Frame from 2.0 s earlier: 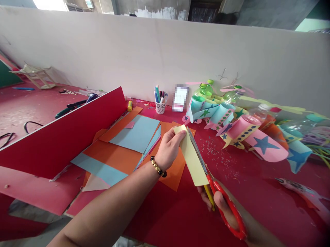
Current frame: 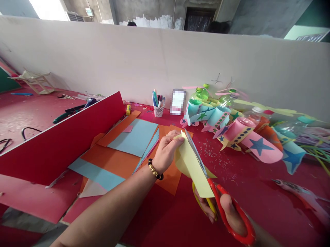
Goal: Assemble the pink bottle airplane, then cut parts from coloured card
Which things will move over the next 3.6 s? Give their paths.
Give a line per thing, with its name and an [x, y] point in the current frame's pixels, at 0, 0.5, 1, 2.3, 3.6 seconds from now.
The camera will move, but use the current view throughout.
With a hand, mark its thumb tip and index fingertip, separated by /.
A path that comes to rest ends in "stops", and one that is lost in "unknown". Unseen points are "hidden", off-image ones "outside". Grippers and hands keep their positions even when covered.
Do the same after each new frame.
red and yellow scissors: [211, 184] [212, 184] [213, 185] [219, 171] [236, 161]
narrow yellow card strip: [196, 168] [197, 169] [196, 172] [196, 158] [210, 171]
wide yellow card piece: [182, 163] [182, 166] [182, 173] [187, 175] [205, 205]
left hand: [184, 138]/[182, 148] [184, 137]/[185, 147] [183, 137]/[184, 146] [182, 134]/[183, 144] [204, 168]/[215, 158]
right hand: [227, 195]/[205, 207] [227, 197]/[212, 214] [222, 197]/[216, 219] [214, 184]/[202, 185] [214, 171]/[218, 169]

